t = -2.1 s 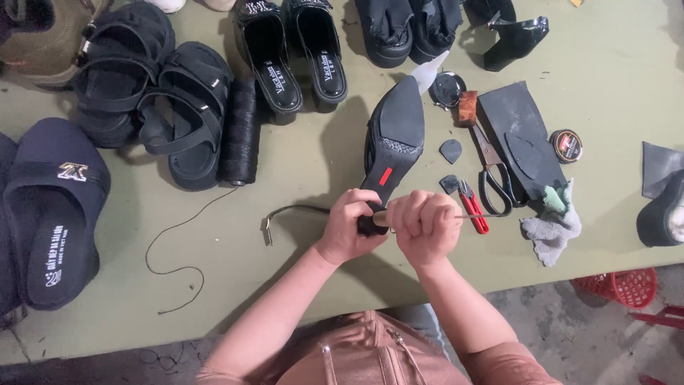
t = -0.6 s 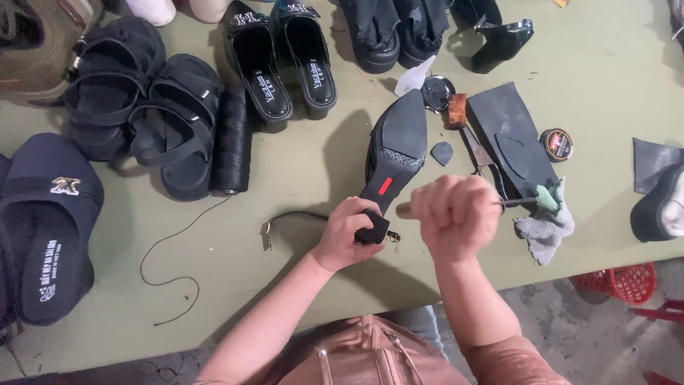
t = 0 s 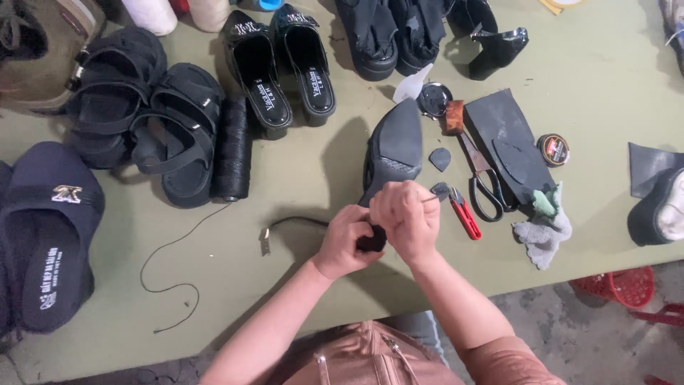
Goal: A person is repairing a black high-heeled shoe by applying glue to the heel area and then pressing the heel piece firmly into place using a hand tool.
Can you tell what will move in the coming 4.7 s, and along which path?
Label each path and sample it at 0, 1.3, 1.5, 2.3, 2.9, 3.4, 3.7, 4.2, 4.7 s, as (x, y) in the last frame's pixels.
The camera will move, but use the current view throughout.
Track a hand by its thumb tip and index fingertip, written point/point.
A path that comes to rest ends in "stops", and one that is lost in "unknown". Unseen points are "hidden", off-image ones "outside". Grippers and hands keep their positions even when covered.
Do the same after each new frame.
black pointed high-heeled shoe with red sole label: (390, 169) (375, 161) (375, 161) (375, 161) (373, 163) (375, 167) (367, 166) (367, 160) (371, 163)
awl with wooden handle: (408, 205) (411, 229) (412, 228) (430, 218) (425, 222) (397, 204) (408, 208) (429, 228) (391, 207)
left hand: (384, 238)/(367, 233) (374, 226)/(367, 214) (376, 232)/(370, 216) (375, 231)/(367, 218) (378, 234)/(371, 209) (376, 237)/(365, 187) (372, 234)/(357, 182) (374, 233)/(356, 178) (373, 235)/(357, 184)
right hand: (406, 190)/(404, 222) (443, 224)/(445, 230) (463, 238)/(450, 263) (434, 208)/(438, 235) (428, 208)/(425, 237) (397, 192)/(405, 222) (404, 195)/(411, 224) (434, 221)/(435, 241) (386, 195)/(386, 217)

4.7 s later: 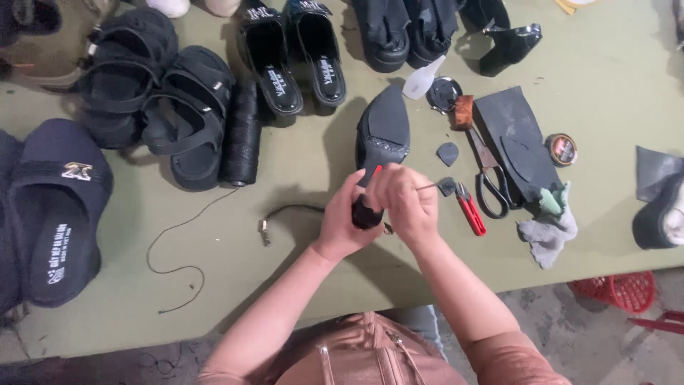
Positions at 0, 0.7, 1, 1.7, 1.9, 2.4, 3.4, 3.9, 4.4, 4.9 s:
black pointed high-heeled shoe with red sole label: (382, 153) (377, 152) (377, 154) (380, 152) (380, 153) (395, 157) (373, 169) (375, 171) (376, 169) (362, 161)
awl with wooden handle: (402, 194) (450, 201) (418, 197) (443, 209) (423, 206) (419, 185) (470, 196) (480, 201) (432, 203) (453, 222)
left hand: (380, 225)/(366, 174) (379, 213)/(370, 198) (377, 216)/(370, 197) (382, 217)/(372, 199) (382, 217)/(372, 200) (406, 232)/(384, 186) (375, 190)/(388, 181) (377, 192)/(386, 196) (379, 191)/(385, 193) (383, 196)/(387, 187)
right hand: (398, 182)/(397, 205) (473, 183)/(448, 212) (427, 182)/(415, 214) (460, 197)/(441, 222) (427, 190)/(414, 217) (394, 176)/(399, 158) (466, 162)/(457, 155) (503, 167)/(484, 203) (465, 162)/(448, 197) (434, 209)/(432, 194)

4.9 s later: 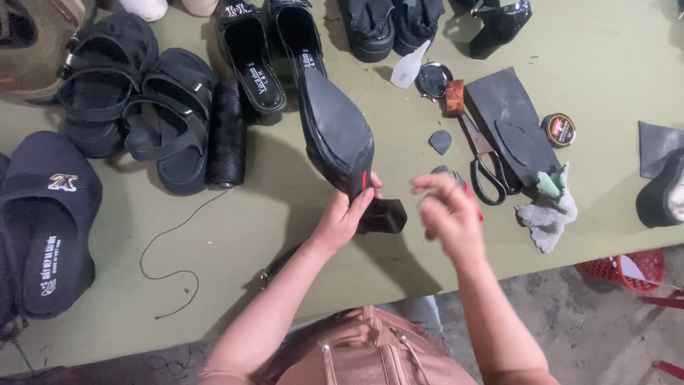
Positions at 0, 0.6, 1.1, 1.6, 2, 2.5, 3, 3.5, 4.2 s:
black pointed high-heeled shoe with red sole label: (348, 155) (328, 163) (306, 168) (302, 164) (307, 186) (328, 218) (325, 221) (322, 225) (314, 211)
awl with wooden handle: (444, 212) (413, 216) (405, 220) (405, 211) (421, 205) (485, 176) (468, 173) (499, 176) (473, 165)
left hand: (371, 189)/(375, 180) (368, 191)/(363, 178) (348, 180)/(351, 173) (355, 190)/(346, 162) (390, 216)/(355, 181) (390, 210)/(365, 195) (384, 213)/(373, 198) (376, 209)/(369, 187) (383, 208)/(352, 189)
right hand: (423, 200)/(421, 185) (380, 216)/(389, 184) (371, 228)/(406, 167) (369, 214)/(409, 159) (386, 211)/(405, 164) (533, 148)/(500, 144) (512, 150)/(479, 147) (533, 163)/(510, 174) (526, 140)/(481, 173)

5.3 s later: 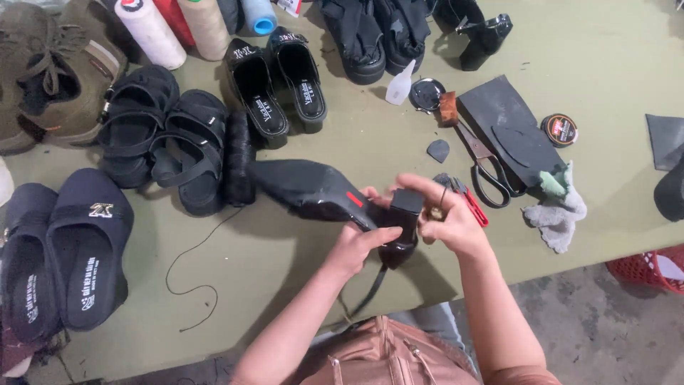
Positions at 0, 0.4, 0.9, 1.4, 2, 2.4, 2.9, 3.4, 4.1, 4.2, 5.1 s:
black pointed high-heeled shoe with red sole label: (344, 203) (396, 222) (377, 216) (333, 205) (354, 220) (371, 258) (381, 257) (376, 252) (374, 247) (385, 258) (371, 241)
awl with wooden handle: (436, 213) (460, 224) (432, 222) (420, 240) (416, 241) (436, 239) (447, 211) (497, 222) (492, 236) (422, 210) (415, 238)
left hand: (404, 234)/(378, 201) (420, 228)/(418, 217) (387, 256)/(361, 195) (362, 238)/(344, 177) (376, 236)/(365, 205) (344, 213)/(381, 229) (357, 203)/(382, 237) (351, 198)/(378, 231) (346, 194)/(376, 228) (355, 196)/(386, 228) (394, 241)/(390, 222)
right hand: (418, 230)/(407, 175) (438, 238)/(432, 182) (408, 225)/(427, 165) (403, 244)/(394, 180) (396, 238)/(382, 196) (417, 220)/(398, 187) (497, 196)/(443, 236) (505, 205)/(479, 245) (526, 216)/(486, 247) (452, 181)/(448, 213) (396, 228)/(380, 202)

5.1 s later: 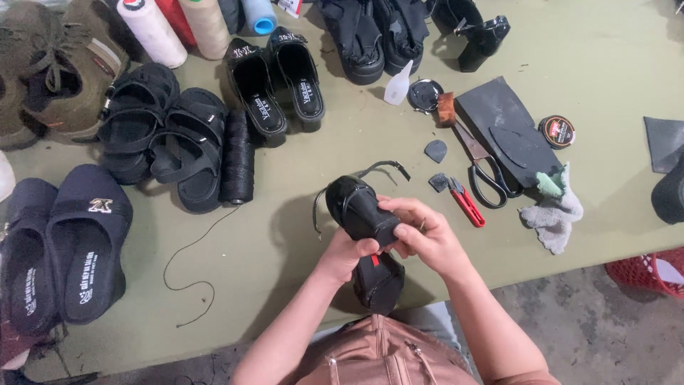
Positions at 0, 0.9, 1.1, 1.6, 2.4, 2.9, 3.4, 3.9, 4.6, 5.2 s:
black pointed high-heeled shoe with red sole label: (369, 241) (375, 250) (370, 249) (377, 251) (375, 251) (376, 251) (376, 250) (353, 252) (360, 257) (364, 249)
awl with wooden handle: (411, 237) (430, 227) (479, 234) (433, 223) (428, 236) (419, 230) (419, 216) (429, 192) (427, 182) (427, 182)
left hand: (391, 240)/(388, 222) (367, 212)/(382, 232) (371, 218)/(381, 234) (382, 220)/(387, 228) (385, 225)/(386, 233) (385, 231)/(381, 236) (366, 222)/(375, 228) (326, 210)/(375, 195) (354, 239)/(378, 246) (377, 215)/(377, 232)
right hand: (393, 227)/(378, 201) (504, 242)/(446, 262) (556, 253)/(482, 277) (497, 239)/(448, 263) (391, 230)/(389, 204) (384, 233)/(383, 200) (383, 226)/(381, 191) (408, 192)/(412, 166) (390, 171)/(371, 162) (381, 230)/(386, 185)

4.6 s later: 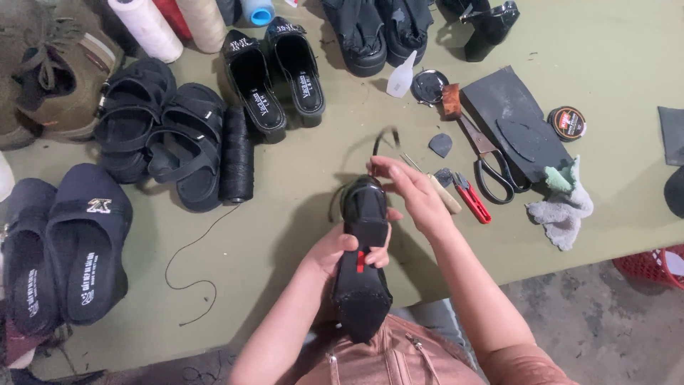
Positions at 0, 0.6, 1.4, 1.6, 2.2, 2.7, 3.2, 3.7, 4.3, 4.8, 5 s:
black pointed high-heeled shoe with red sole label: (362, 259) (366, 248) (367, 252) (366, 253) (361, 253) (348, 251) (359, 250) (361, 253) (361, 255) (367, 253) (367, 252)
awl with wooden handle: (434, 186) (434, 186) (434, 186) (434, 186) (434, 186) (428, 181) (454, 194) (478, 209) (464, 219) (415, 198) (458, 191)
left hand: (355, 241)/(381, 248) (380, 213)/(380, 230) (380, 218)/(386, 238) (379, 228)/(383, 236) (352, 226)/(375, 230) (327, 215)/(373, 196) (349, 201)/(379, 214) (352, 200)/(375, 227) (354, 201)/(376, 228) (361, 200)/(384, 224) (367, 206)/(383, 227)
right hand: (393, 168)/(374, 158) (384, 229)/(389, 183) (386, 231)/(394, 199) (382, 230)/(388, 195) (371, 233)/(374, 197) (425, 193)/(434, 169) (459, 198)/(471, 181) (461, 213)/(470, 199) (452, 218)/(451, 209) (423, 199)/(418, 191) (438, 194)/(440, 180)

